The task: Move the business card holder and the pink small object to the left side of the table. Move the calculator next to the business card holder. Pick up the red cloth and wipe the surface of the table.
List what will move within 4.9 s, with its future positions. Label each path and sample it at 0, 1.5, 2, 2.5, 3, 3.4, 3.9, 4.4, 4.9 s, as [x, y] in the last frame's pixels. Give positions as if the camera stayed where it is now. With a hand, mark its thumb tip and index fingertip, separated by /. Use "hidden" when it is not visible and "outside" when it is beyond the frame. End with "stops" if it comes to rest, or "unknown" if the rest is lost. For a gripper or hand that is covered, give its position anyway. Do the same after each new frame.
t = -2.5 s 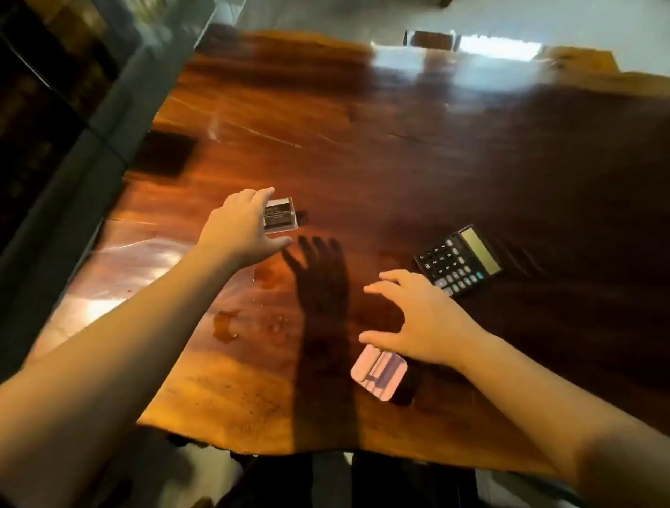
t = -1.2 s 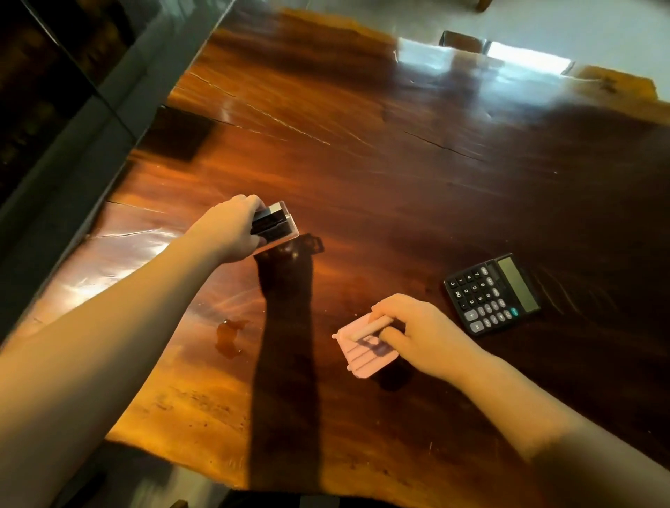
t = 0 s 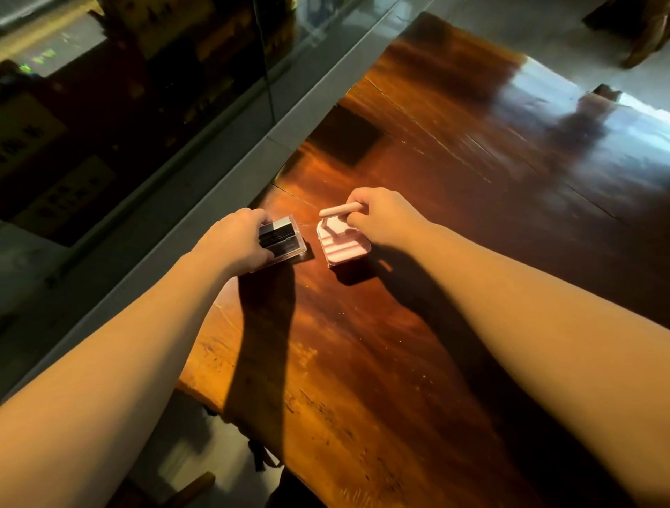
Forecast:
black calculator: outside outside [669, 386] [519, 271] [403, 231] stops
left hand: [271, 256]/[270, 228] [591, 400]/[581, 330] [579, 385]/[564, 318] [452, 331]/[423, 273] [375, 315]/[344, 271] [370, 311]/[340, 269] [430, 321]/[412, 267] outside outside
right hand: [346, 216]/[345, 217] [615, 427]/outside [618, 412]/outside [503, 322]/[534, 233] [409, 279]/[401, 193] [405, 275]/[390, 184] [474, 294]/[505, 241] outside outside

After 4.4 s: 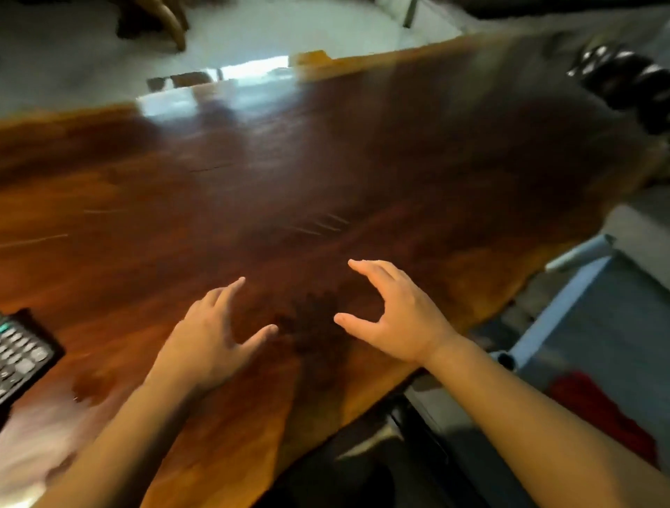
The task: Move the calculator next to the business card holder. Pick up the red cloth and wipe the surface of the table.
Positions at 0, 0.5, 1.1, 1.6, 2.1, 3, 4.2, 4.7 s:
red cloth: [599, 417] [599, 417] [581, 439] [632, 441] [532, 414] [256, 360] [311, 297] [239, 296]
left hand: [278, 326]/[245, 274] [599, 381]/[568, 326] [595, 401]/[571, 371] [649, 415]/[646, 400] [530, 406]/[503, 379] [206, 351]/[199, 332] [241, 351]/[215, 324] [140, 419]/[80, 415]
right hand: [337, 314]/[348, 258] [642, 399]/[640, 370] [623, 445]/[630, 430] [664, 448]/outside [568, 399]/[583, 398] [277, 317]/[273, 308] [284, 311]/[292, 276] [201, 316]/[209, 277]

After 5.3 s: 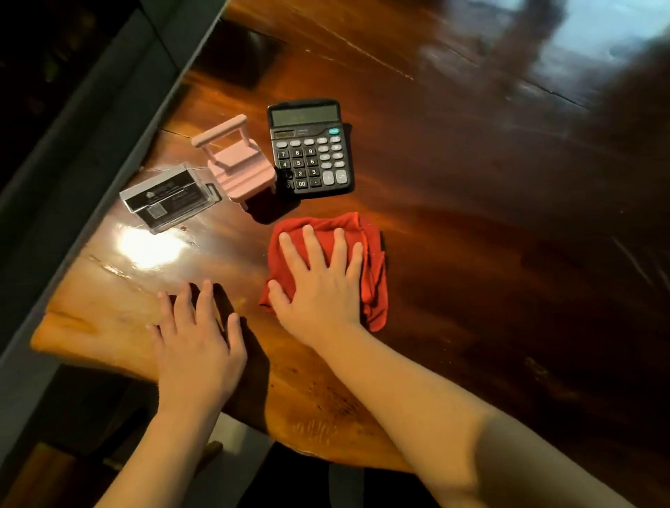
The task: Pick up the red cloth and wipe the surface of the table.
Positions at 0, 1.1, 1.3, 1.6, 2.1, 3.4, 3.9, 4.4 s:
red cloth: [326, 270] [494, 340] [553, 375] [597, 411] [486, 396] [421, 330] [586, 368] [551, 342]
left hand: [233, 315]/[202, 283] [404, 333]/[380, 278] [441, 334]/[421, 277] [447, 343]/[430, 288] [347, 350]/[319, 299] [328, 327]/[302, 279] [432, 315]/[414, 260] [389, 306]/[366, 254]
right hand: [274, 284]/[287, 236] [454, 341]/[474, 299] [514, 367]/[540, 329] [560, 400]/[588, 367] [437, 397]/[465, 353] [382, 345]/[393, 295] [554, 356]/[582, 322] [511, 331]/[533, 295]

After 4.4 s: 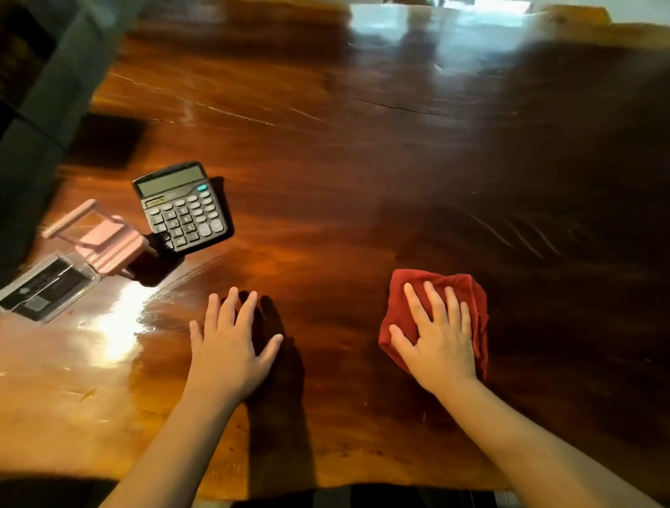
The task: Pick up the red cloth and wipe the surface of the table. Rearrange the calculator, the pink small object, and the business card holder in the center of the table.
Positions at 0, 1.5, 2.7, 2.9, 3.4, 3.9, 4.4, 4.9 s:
clear business card holder: [45, 288] [45, 288] [45, 288] [45, 288] [45, 288] [45, 288] [45, 288] [80, 277]
small pink toy chair: [108, 244] [108, 244] [229, 197] [307, 187] [394, 200] stops
black calculator: [181, 208] [181, 208] [308, 190] [383, 187] [451, 211] stops
red cloth: [434, 323] [345, 317] stops
left hand: [279, 332]/[251, 289] [132, 261]/[53, 189] [234, 232]/[219, 166] [307, 219]/[309, 152] [386, 220]/[412, 167] [381, 230]/[391, 151] [230, 233]/[207, 188] [62, 296]/[18, 256]
right hand: [395, 324]/[412, 285] [193, 253]/[151, 170] [310, 239]/[285, 143] [376, 236]/[367, 139] [442, 253]/[440, 162] [442, 260]/[438, 167] [347, 226]/[345, 190] [141, 287]/[128, 238]

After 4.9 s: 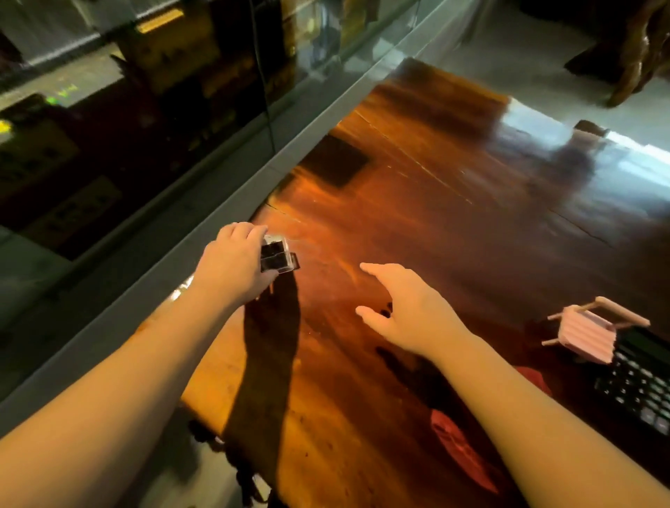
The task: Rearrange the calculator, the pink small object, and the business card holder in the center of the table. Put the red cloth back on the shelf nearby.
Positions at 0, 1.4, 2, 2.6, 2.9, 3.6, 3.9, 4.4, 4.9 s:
clear business card holder: [268, 256] [481, 292] [497, 302] [503, 302] stops
red cloth: [479, 440] [479, 440] [479, 440] [479, 440] [479, 440] [490, 412] [492, 412] outside outside
left hand: [278, 274]/[265, 229] [499, 301]/[515, 281] [508, 310]/[525, 292] [491, 315]/[500, 271] [471, 335]/[475, 288] [489, 378]/[460, 369] [493, 384]/[475, 378] outside/[615, 504] outside
right hand: [358, 306]/[361, 259] [557, 403]/[576, 359] [572, 425]/[591, 382] [551, 418]/[567, 377] [552, 433]/[566, 390] [533, 419]/[557, 417] [529, 411]/[528, 424] outside unknown

